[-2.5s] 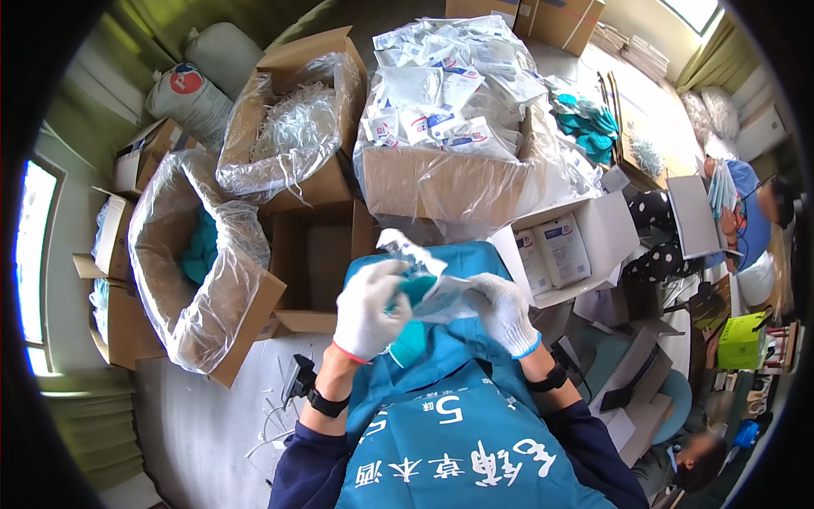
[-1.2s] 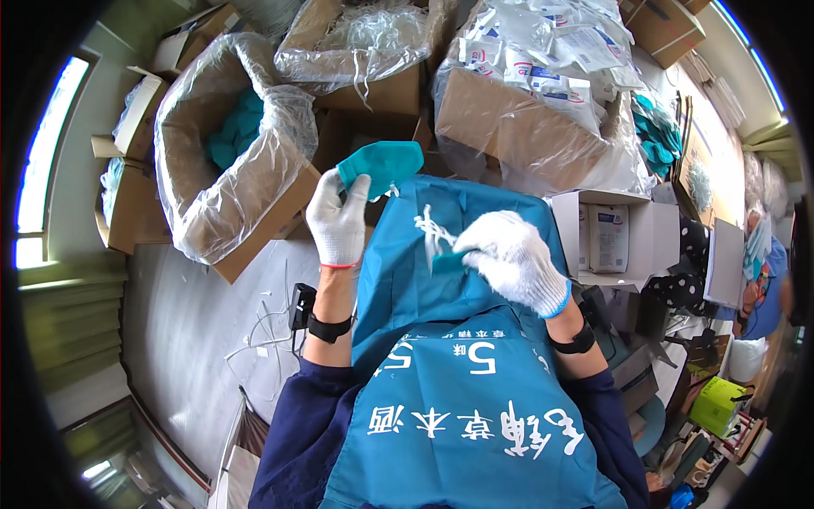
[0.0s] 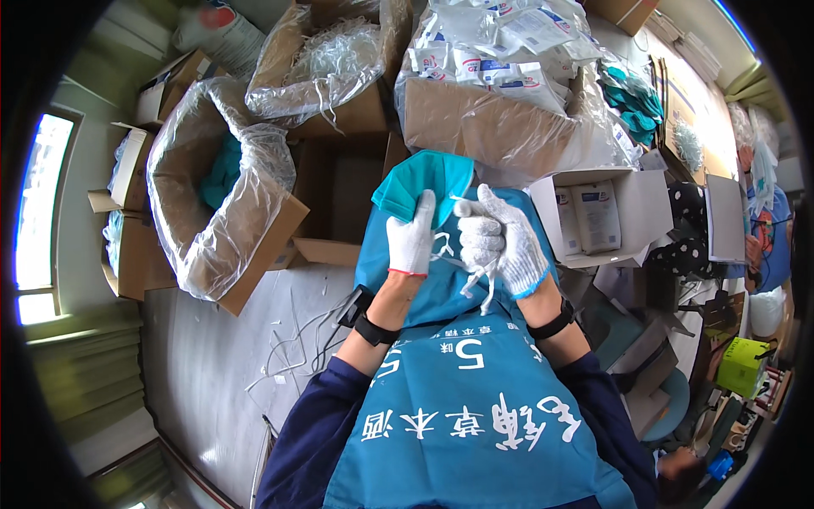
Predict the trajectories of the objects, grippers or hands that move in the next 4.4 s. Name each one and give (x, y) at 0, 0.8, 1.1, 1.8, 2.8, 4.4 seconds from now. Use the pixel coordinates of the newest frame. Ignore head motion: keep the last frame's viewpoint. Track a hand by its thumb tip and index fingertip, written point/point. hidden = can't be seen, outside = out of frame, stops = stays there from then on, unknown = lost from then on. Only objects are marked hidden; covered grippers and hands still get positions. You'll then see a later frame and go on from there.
teal folded face masks: (424, 186) (364, 214) (360, 218) (327, 192) (387, 186) (416, 195)
bunch of white elastic straps: (478, 280) (401, 201) (405, 235) (412, 231) (420, 224) (440, 254)
left hand: (431, 194)/(431, 187) (375, 215)/(382, 241) (357, 220)/(362, 247) (331, 194)/(357, 195) (377, 195)/(393, 215) (367, 220)/(411, 227)
right hand: (480, 191)/(470, 207) (411, 137)/(402, 143) (407, 163)/(398, 178) (461, 220)/(437, 221) (440, 217)/(436, 190) (440, 204)/(437, 197)

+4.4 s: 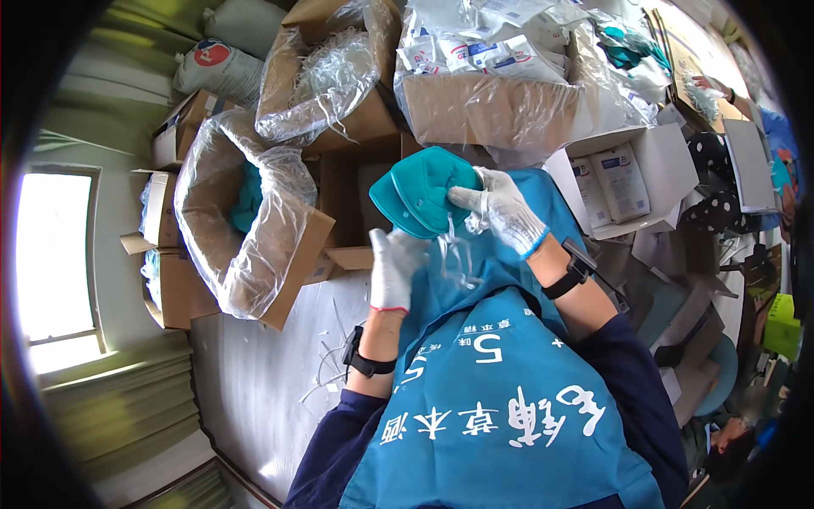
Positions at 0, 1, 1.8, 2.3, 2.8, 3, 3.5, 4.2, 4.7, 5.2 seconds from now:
teal folded face masks: (425, 191) (431, 222) (408, 256) (365, 305) (225, 205) hidden hidden hidden hidden hidden
bunch of white elastic straps: (458, 244) (454, 204) (426, 211) (428, 208) (451, 188) (461, 195) (483, 201) (485, 210) (485, 232) (390, 210)
left hand: (383, 223)/(428, 223) (448, 217)/(449, 217) (426, 258)/(423, 255) (356, 306)/(351, 297) (239, 234)/(249, 225) (375, 215)/(374, 185) (460, 210)/(480, 211) (467, 229)/(472, 238) (468, 271)/(471, 284) (404, 206)/(408, 199)
right hand: (449, 195)/(446, 190) (457, 182)/(455, 190) (419, 208)/(421, 219) (425, 202)/(423, 214) (463, 177)/(453, 187) (475, 160)/(462, 171) (503, 152)/(486, 157) (500, 160)/(484, 164) (524, 151)/(501, 164) (544, 159)/(528, 164)

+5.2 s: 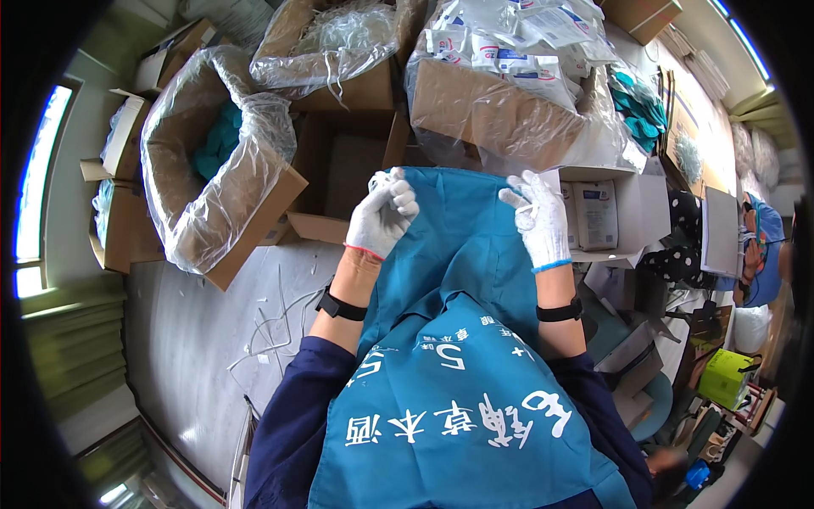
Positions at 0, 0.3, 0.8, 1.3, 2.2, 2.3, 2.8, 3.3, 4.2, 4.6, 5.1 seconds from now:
bunch of white elastic straps: (380, 183) (434, 199) (467, 238) (446, 234) (461, 256) (472, 269) (498, 290) (542, 192) (492, 210) (493, 214) (489, 244)
left hand: (397, 183)/(402, 177) (473, 213)/(486, 213) (454, 241)/(450, 255) (465, 260)/(469, 259) (459, 261)/(452, 262) (462, 263)/(458, 265) (484, 191)/(465, 219) (443, 158)/(428, 184) (472, 198)/(467, 197) (466, 195)/(474, 201) (480, 214)/(477, 218)
right hand: (542, 174)/(522, 175) (502, 183)/(478, 187) (533, 192)/(521, 193) (435, 248)/(432, 242) (458, 244)/(465, 260) (462, 241)/(470, 272) (543, 215)/(528, 222) (643, 147)/(620, 196) (509, 173)/(490, 173) (504, 187)/(490, 179) (486, 212)/(486, 211)

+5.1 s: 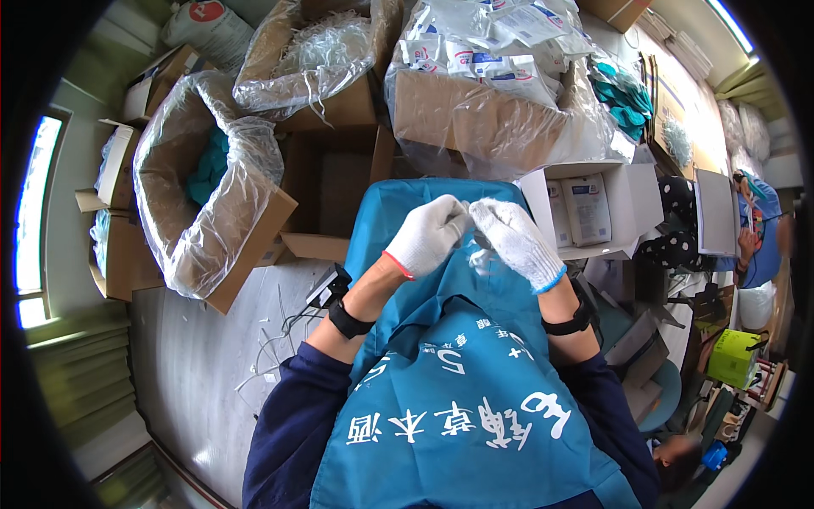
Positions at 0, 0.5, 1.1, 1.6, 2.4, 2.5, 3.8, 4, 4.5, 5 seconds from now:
bunch of white elastic straps: (477, 251) (478, 261) (497, 327) (524, 346) (567, 307) (566, 307) (440, 247) (428, 241) (320, 92) hidden
left hand: (466, 222)/(463, 226) (474, 250)/(467, 253) (482, 342)/(463, 346) (453, 350)/(437, 358) (296, 165)/(315, 173) (296, 161)/(315, 172) (425, 234)/(437, 230) (406, 226)/(414, 229) (310, 65)/(326, 85) (365, 174)/(355, 160)
right hand: (470, 219)/(472, 219) (498, 220)/(481, 235) (502, 300)/(516, 324) (552, 290)/(567, 324) (590, 241)/(575, 257) (587, 239)/(566, 250) (450, 265)/(450, 234) (452, 278)/(445, 260) (493, 252)/(492, 249) (489, 251)/(490, 250)

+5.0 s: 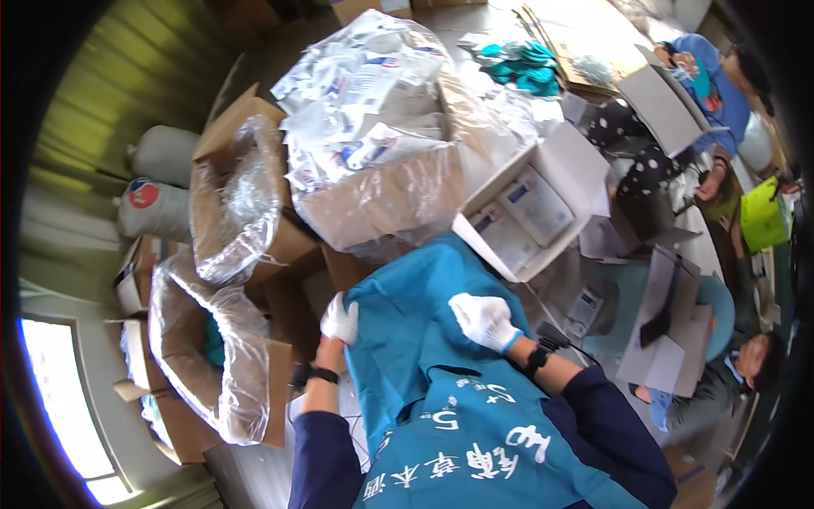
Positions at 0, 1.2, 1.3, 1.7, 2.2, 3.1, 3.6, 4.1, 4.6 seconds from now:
white printed mask packet: (535, 205) (526, 197) (528, 197) (531, 190) (445, 279) (428, 356) (430, 359) (422, 369) (419, 374)
left hand: (325, 299)/(313, 290) (345, 307)/(335, 306) (344, 306)/(334, 305) (345, 307)/(329, 302) (444, 290)/(440, 277) (429, 327)/(427, 322) (426, 335)/(425, 336) (412, 353)/(411, 353) (410, 343)/(404, 349)
right hand: (454, 311)/(456, 309) (526, 226)/(538, 212) (528, 225)/(537, 217) (541, 207)/(544, 202) (436, 342)/(436, 312) (446, 318)/(439, 311) (420, 312)/(436, 311) (414, 317)/(410, 320) (405, 330)/(416, 328)

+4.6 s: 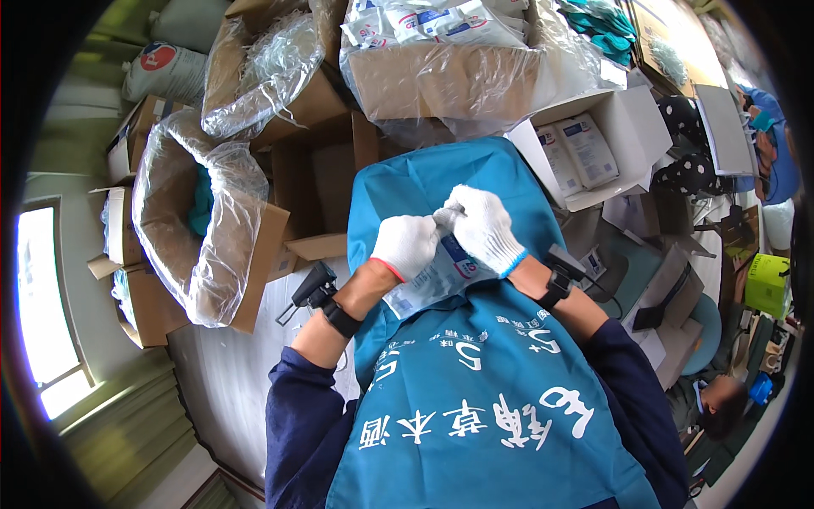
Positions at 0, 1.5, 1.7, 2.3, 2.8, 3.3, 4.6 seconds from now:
white printed mask packet: (440, 270) (442, 216) (446, 215) (439, 226) (423, 211) (436, 220) hidden
teal folded face masks with straps: hidden (428, 211) (432, 210) (410, 216) (358, 272) (384, 262) (362, 170)
left hand: (438, 232)/(428, 238) (423, 213)/(420, 197) (425, 214)/(423, 200) (388, 209)/(398, 192) (371, 224)/(371, 214) (405, 233)/(409, 219) (341, 167)/(348, 163)
right hand: (441, 215)/(451, 216) (460, 219)/(453, 207) (460, 218)/(453, 206) (461, 226)/(463, 221) (466, 221)/(466, 215) (466, 229)/(460, 226) (476, 59)/(456, 43)

